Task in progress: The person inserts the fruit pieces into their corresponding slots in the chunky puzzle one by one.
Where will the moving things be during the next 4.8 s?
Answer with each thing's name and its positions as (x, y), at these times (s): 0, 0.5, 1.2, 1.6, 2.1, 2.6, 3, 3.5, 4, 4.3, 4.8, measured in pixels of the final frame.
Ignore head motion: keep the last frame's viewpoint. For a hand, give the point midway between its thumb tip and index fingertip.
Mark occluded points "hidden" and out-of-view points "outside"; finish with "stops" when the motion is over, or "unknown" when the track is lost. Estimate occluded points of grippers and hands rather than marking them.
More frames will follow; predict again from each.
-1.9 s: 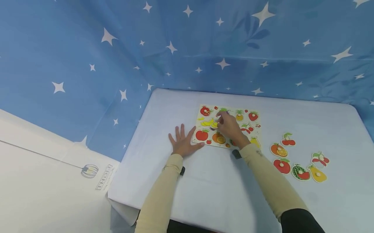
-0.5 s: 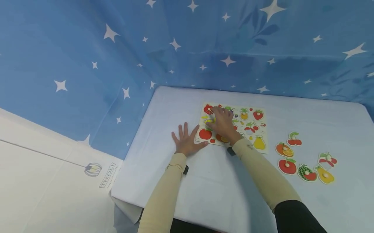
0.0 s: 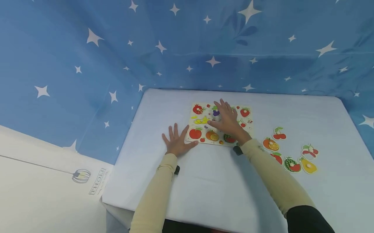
red cherries puzzle piece: (279, 134) (279, 134) (279, 134) (279, 134) (280, 131) (278, 132) (270, 129) (251, 125) (232, 123) (222, 122) (219, 122)
right hand: (215, 111) (239, 117) (269, 123) (280, 127) (283, 128) (283, 127) (274, 123) (255, 119) (236, 116) (225, 115) (221, 117)

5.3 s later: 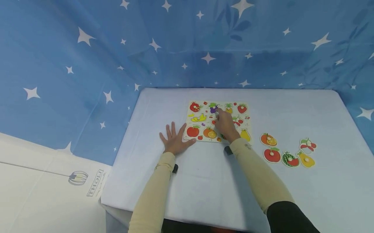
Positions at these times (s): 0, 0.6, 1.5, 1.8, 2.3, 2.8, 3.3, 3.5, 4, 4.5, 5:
red and white lychee puzzle piece: (308, 145) (308, 145) (308, 145) (308, 145) (308, 145) (308, 144) (308, 144) (308, 144) (303, 140) (286, 130) (265, 122)
right hand: (219, 115) (219, 115) (232, 115) (245, 116) (263, 121) (300, 129) (315, 139) (315, 140) (311, 134) (293, 123) (270, 114)

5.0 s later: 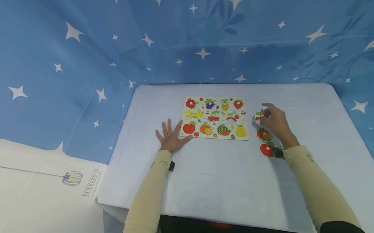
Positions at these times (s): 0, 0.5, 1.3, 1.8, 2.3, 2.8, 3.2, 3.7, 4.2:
red and white lychee puzzle piece: (260, 118) (242, 115) (232, 115) stops
right hand: (265, 110) (246, 108) (236, 111) (234, 113) (244, 115) (263, 124) (275, 134) (273, 142) (270, 142)

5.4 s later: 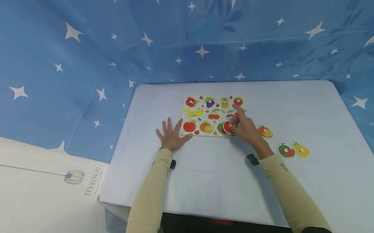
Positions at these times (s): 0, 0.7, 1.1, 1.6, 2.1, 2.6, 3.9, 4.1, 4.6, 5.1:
red apple puzzle piece: (230, 127) (199, 124) (189, 125) stops
right hand: (234, 115) (200, 112) (191, 114) (188, 116) (186, 118) (186, 123) (206, 119) (213, 121) (231, 120) (256, 118)

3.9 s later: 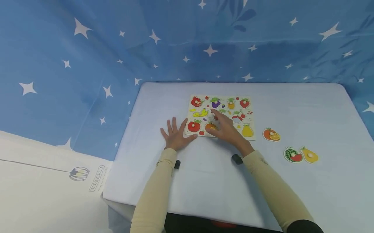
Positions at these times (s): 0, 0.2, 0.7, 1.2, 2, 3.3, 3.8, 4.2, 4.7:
orange fruit puzzle piece: (271, 135) (271, 135) (271, 135) (271, 135) (270, 134) (243, 127) (226, 125) (214, 127) (211, 128)
right hand: (212, 120) (220, 122) (238, 121) (263, 121) (276, 127) (250, 116) (231, 115) (219, 117) (214, 119)

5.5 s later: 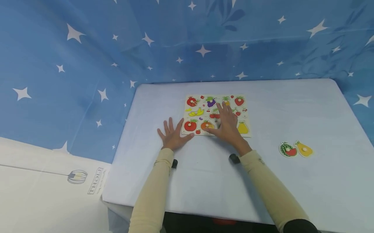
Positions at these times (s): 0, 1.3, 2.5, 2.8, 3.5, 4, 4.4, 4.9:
watermelon puzzle piece: (288, 150) (288, 150) (282, 146) (274, 140) (242, 130) (226, 128) stops
right hand: (215, 116) (285, 129) (287, 139) (278, 133) (246, 124) (231, 120) (227, 120) (226, 121)

